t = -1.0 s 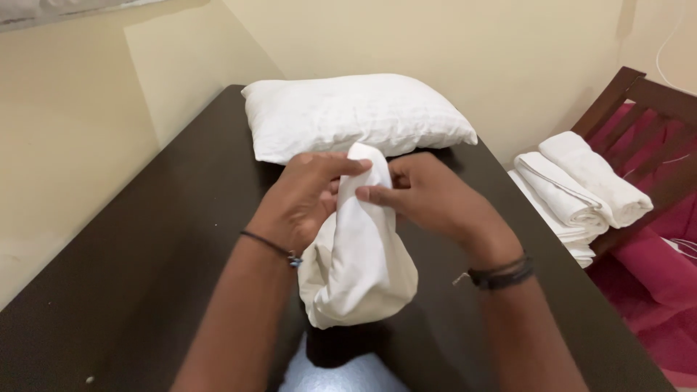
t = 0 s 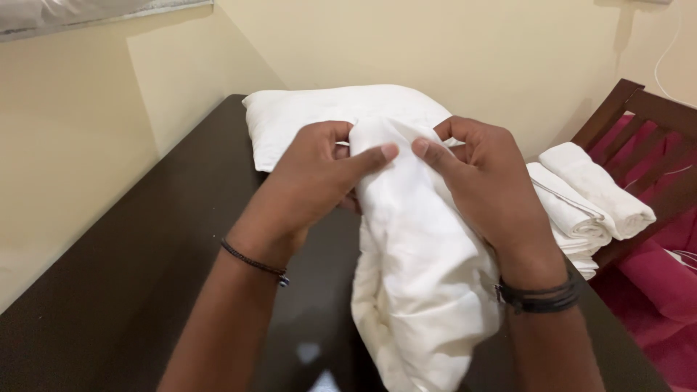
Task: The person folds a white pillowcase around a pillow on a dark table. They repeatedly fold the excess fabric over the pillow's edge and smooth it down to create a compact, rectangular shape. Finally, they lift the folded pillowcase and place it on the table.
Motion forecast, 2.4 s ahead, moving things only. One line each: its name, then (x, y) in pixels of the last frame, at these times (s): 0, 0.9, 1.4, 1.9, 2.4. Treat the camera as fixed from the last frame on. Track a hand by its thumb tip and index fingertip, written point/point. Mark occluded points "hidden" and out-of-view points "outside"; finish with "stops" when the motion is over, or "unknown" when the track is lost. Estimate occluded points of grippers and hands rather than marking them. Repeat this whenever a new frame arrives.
white pillowcase: (419, 256) (381, 197) (398, 195) (357, 242) (320, 267)
left hand: (397, 157)/(380, 169) (360, 131)/(370, 101) (378, 154)/(377, 149) (346, 111)/(359, 113) (345, 148)/(349, 151)
right hand: (416, 146)/(416, 153) (387, 184)/(424, 179) (420, 130)/(425, 138) (420, 131)/(415, 142) (353, 222)/(362, 223)

